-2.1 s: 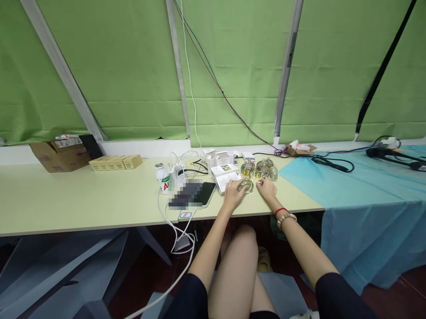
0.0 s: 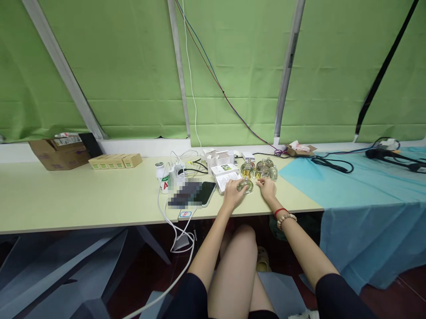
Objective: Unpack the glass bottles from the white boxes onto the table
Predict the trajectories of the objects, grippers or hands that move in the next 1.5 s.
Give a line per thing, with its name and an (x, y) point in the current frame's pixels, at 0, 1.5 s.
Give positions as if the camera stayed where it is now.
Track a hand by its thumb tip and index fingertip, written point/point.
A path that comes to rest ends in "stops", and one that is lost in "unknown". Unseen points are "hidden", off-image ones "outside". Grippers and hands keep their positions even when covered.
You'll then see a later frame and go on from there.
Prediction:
round glass bottle: (246, 186) (252, 180)
left hand: (246, 186)/(245, 180) (236, 190)/(229, 177)
right hand: (257, 182)/(258, 181) (249, 180)/(252, 177)

